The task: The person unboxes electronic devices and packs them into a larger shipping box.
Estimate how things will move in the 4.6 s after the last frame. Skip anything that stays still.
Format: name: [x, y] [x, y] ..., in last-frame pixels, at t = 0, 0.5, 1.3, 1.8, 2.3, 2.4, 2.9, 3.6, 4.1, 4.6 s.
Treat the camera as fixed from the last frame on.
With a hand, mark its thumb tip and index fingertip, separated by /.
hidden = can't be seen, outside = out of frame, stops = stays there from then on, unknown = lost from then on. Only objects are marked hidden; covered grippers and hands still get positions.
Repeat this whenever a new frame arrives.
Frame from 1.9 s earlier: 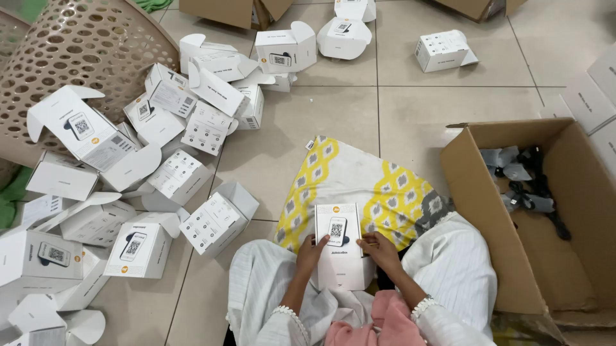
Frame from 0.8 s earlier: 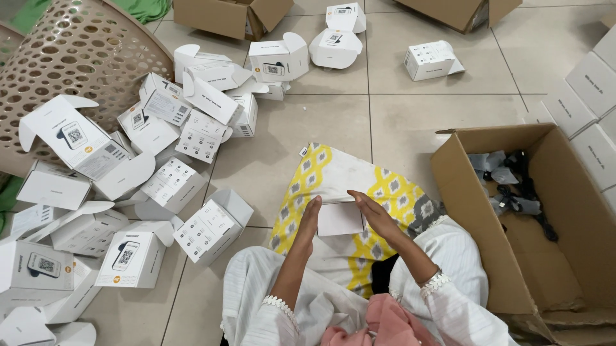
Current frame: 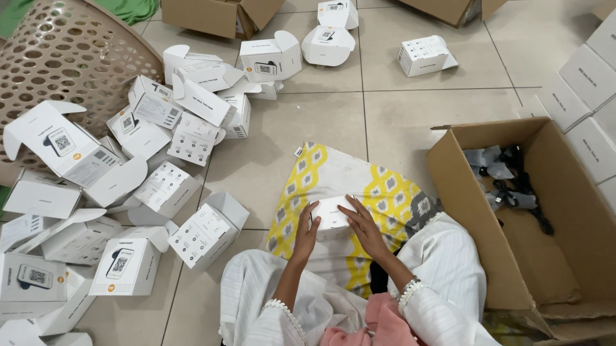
white JioVoiceBox carton: [207, 232] [207, 232] [207, 232] [207, 232] [207, 232] [207, 232] [207, 232] [207, 232] [227, 234] [261, 203]
left hand: [320, 217]/[317, 203] [336, 237]/[309, 215] outside unknown
right hand: [347, 219]/[339, 207] [350, 235]/[359, 200] unknown

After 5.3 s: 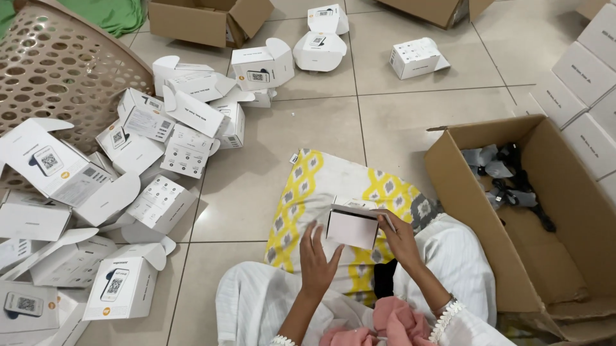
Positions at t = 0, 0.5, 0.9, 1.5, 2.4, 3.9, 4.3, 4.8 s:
white JioVoiceBox carton: [352, 225] [350, 230] [353, 232] [356, 232] [342, 228] [341, 235] [337, 229] [337, 229]
left hand: [342, 247]/[319, 225] [330, 218]/[332, 214] [335, 223]/[332, 222] [337, 233]/[332, 227] [334, 235]/[339, 216] [340, 265]/[343, 265] [414, 217]/[412, 206] [475, 190]/[477, 188]
right hand: [380, 216]/[376, 212] [376, 229]/[371, 218] [355, 245]/[354, 226] [346, 255]/[343, 248] [352, 269]/[343, 259] [368, 274]/[360, 264] [434, 229]/[435, 219] [511, 214]/[516, 206]

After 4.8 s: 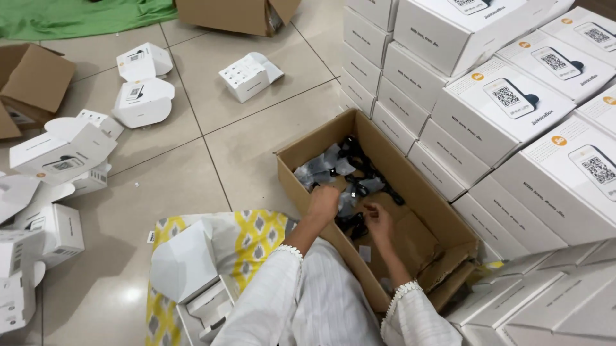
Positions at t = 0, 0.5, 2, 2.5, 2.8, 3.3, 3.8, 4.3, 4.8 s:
white JioVoiceBox carton: [205, 306] [205, 306] [205, 306] [205, 306] [205, 306] [205, 306] [217, 314] stops
plastic-wrapped black charger with cable: hidden [344, 191] [192, 338] [196, 336] [197, 337] [203, 323] [215, 321] stops
left hand: [333, 199]/[335, 196] [335, 199]/[334, 195] [187, 341]/[185, 341] [205, 345]/[191, 330] outside/[184, 330] [211, 312]/[210, 317] [222, 312]/[201, 312] [213, 337]/[206, 322] [212, 335]/[211, 329]
right hand: [367, 212]/[368, 202] [352, 197]/[346, 184] [201, 331]/[191, 318] [191, 327]/[192, 325] [202, 316]/[200, 308] outside/[187, 311] [217, 340]/[198, 319] [223, 327]/[208, 316] [224, 325]/[212, 315]

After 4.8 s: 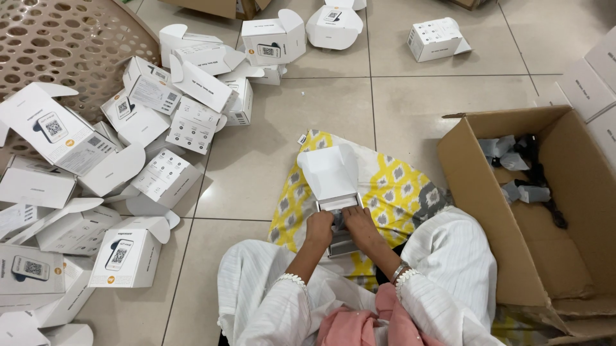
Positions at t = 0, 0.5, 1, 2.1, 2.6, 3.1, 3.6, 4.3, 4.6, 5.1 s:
left hand: [327, 229]/[329, 225] [326, 226]/[328, 222] [329, 223]/[327, 217] [332, 217]/[315, 197] [324, 203]/[313, 200] [326, 202]/[322, 193] [326, 212]/[318, 185] [302, 195]/[315, 189] [310, 196]/[320, 193] [322, 210]/[317, 201]
right hand: [349, 223]/[343, 211] [348, 223]/[344, 210] [346, 224]/[344, 213] [345, 217]/[352, 196] [349, 232]/[345, 204] [345, 232]/[346, 201] [349, 227]/[349, 198] [383, 206]/[378, 206] [383, 208]/[378, 205] [395, 212]/[382, 213]

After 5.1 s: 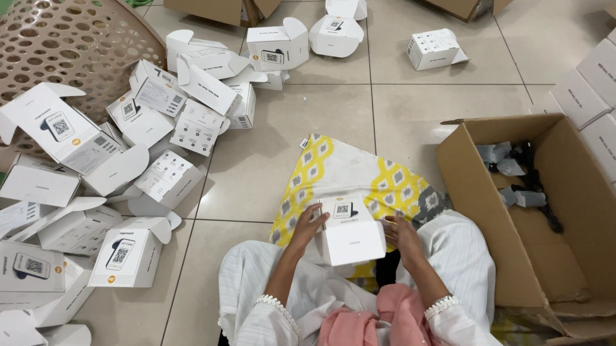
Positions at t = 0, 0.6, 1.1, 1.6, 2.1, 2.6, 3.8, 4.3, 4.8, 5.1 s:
white JioVoiceBox carton: [350, 231] [347, 231] [350, 216] [347, 213] [347, 214] [353, 216] hidden hidden outside outside
left hand: [327, 214]/[321, 205] [326, 225]/[321, 225] [326, 193]/[328, 197] [322, 190]/[320, 199] [334, 213]/[322, 198] [348, 229]/[329, 199] outside outside outside [399, 180]/[389, 155]
right hand: [398, 218]/[385, 219] [361, 229]/[361, 222] [373, 192]/[372, 192] [372, 191]/[372, 191] [361, 213]/[368, 197] [358, 226]/[372, 198] outside outside outside [405, 222]/[413, 208]

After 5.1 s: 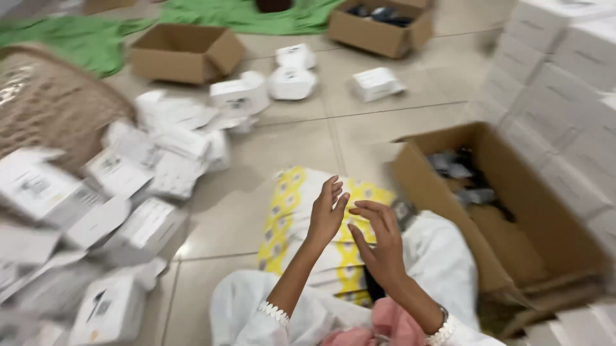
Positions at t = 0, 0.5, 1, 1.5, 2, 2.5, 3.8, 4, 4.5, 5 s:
white JioVoiceBox carton: [111, 308] [64, 330] [99, 319] [169, 238] [321, 238] [320, 224] [322, 239] stops
left hand: [347, 194]/[336, 176] [139, 294]/[97, 298] [146, 316]/[81, 329] [206, 257]/[152, 247] [291, 263]/[309, 216] [316, 253]/[317, 228] [303, 228]/[299, 239] [299, 221]/[295, 226] [310, 226]/[315, 216] [310, 250]/[304, 230]
right hand: [352, 225]/[354, 211] [156, 312]/[152, 295] [188, 296]/[190, 290] [260, 248]/[258, 242] [350, 242]/[349, 244] [326, 261]/[326, 250] [328, 273]/[322, 260] [334, 285]/[325, 271] [332, 284]/[320, 266] [334, 285]/[319, 265]

